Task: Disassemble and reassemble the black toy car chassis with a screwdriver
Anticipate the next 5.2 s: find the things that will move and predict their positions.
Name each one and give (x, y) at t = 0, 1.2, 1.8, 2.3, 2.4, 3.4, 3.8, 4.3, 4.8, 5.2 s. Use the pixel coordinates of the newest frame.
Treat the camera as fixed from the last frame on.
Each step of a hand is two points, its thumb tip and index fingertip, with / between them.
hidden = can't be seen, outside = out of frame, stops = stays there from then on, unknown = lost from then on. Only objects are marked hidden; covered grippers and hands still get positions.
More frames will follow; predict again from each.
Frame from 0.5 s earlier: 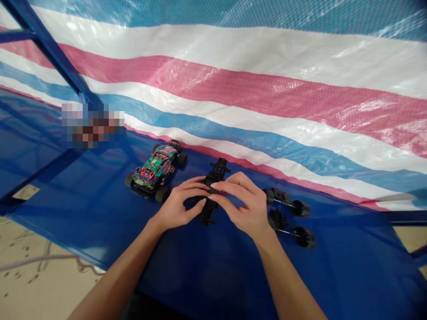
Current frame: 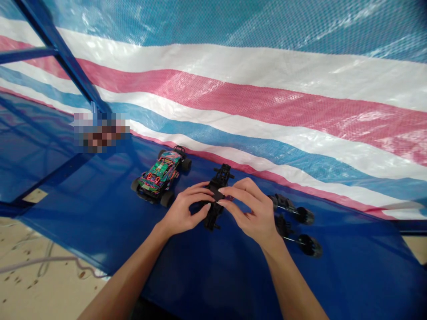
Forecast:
right hand: (222, 199)/(218, 191) (223, 197)/(218, 187) (225, 196)/(218, 180) (225, 196)/(219, 184) (222, 197)/(220, 190) (221, 200)/(217, 186) (222, 200)/(218, 187) (226, 198)/(218, 183) (227, 199)/(217, 188) (223, 199)/(221, 192)

